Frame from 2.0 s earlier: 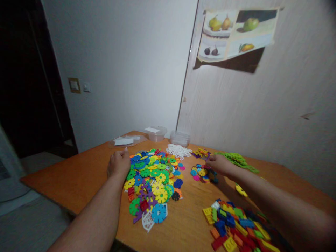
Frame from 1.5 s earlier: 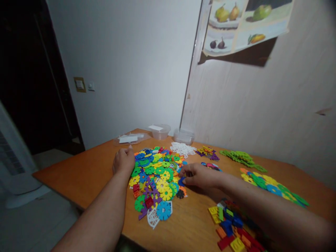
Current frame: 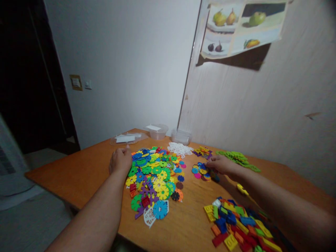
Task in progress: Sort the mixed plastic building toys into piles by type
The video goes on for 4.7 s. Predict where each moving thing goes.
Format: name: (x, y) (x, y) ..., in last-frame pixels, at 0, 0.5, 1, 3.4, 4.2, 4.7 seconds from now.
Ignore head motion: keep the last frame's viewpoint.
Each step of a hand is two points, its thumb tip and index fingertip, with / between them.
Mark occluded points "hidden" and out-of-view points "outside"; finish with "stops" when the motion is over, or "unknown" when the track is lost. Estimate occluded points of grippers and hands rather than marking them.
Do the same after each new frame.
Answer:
right hand: (203, 165)/(211, 167) (186, 181)/(188, 179) (182, 190)/(184, 187) unknown

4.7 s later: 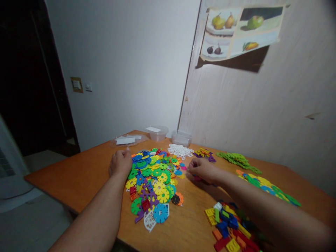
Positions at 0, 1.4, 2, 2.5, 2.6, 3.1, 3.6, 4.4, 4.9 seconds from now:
yellow disc: hidden hidden hidden (183, 176) (183, 176) (183, 176) (183, 176) (183, 177) (205, 164)
right hand: (190, 173)/(193, 172) (201, 165)/(206, 166) (180, 175)/(185, 172) unknown

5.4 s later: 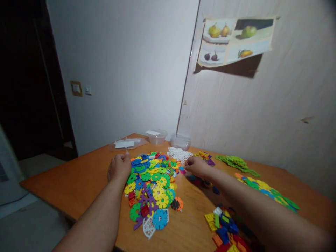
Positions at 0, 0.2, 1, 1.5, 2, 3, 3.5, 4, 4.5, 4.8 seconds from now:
magenta disc: (183, 172) (183, 172) (183, 172) (183, 178) (193, 170) hidden hidden hidden hidden hidden
small yellow snowflake piece: hidden hidden hidden hidden hidden hidden hidden hidden (180, 176) (193, 169)
right hand: (188, 170)/(187, 170) (182, 171)/(182, 172) (207, 166)/(210, 169) (184, 181)/(186, 178) (194, 171)/(196, 170) (181, 172)/(177, 170) (177, 172)/(177, 172) (183, 166)/(185, 171) (180, 179)/(184, 183) (196, 170)/(198, 175)

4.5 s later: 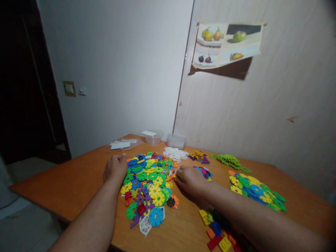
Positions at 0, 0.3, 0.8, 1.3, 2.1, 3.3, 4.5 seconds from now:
small yellow snowflake piece: (175, 175) (188, 168) (251, 176) hidden hidden hidden hidden
pile of colorful building bricks: (220, 232) (220, 232) (220, 232) (220, 232) (220, 232) (220, 232) (227, 227)
right hand: (175, 178)/(180, 181) (191, 169)/(193, 173) (253, 176)/(252, 178) (219, 169)/(216, 170) (180, 180)/(180, 176) (251, 183)/(247, 185) (241, 246)/(226, 205)

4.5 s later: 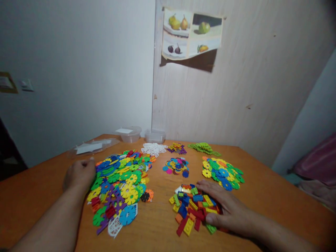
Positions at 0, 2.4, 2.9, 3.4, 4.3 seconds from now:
lime green brick: hidden hidden hidden (138, 157) (167, 207)
left hand: (94, 158)/(93, 166) (88, 160)/(87, 168) (132, 158)/(129, 161) (136, 161)/(135, 160) (168, 214)/(171, 209)
right hand: (209, 221)/(199, 188) (222, 165)/(224, 176) unknown

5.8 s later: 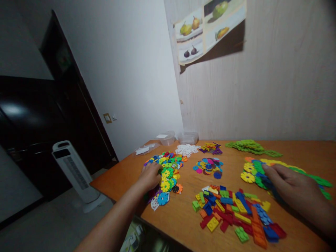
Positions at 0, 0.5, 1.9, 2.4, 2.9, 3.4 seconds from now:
left hand: (157, 176)/(162, 171) (163, 167)/(165, 168) (175, 166)/(175, 168) (161, 184)/(162, 179) (163, 181)/(161, 179) (161, 174)/(158, 175)
right hand: (264, 170)/(270, 180) (263, 168)/(272, 180) (282, 167)/(285, 178) (273, 166)/(275, 170) (270, 166)/(272, 171) (268, 166)/(270, 172)

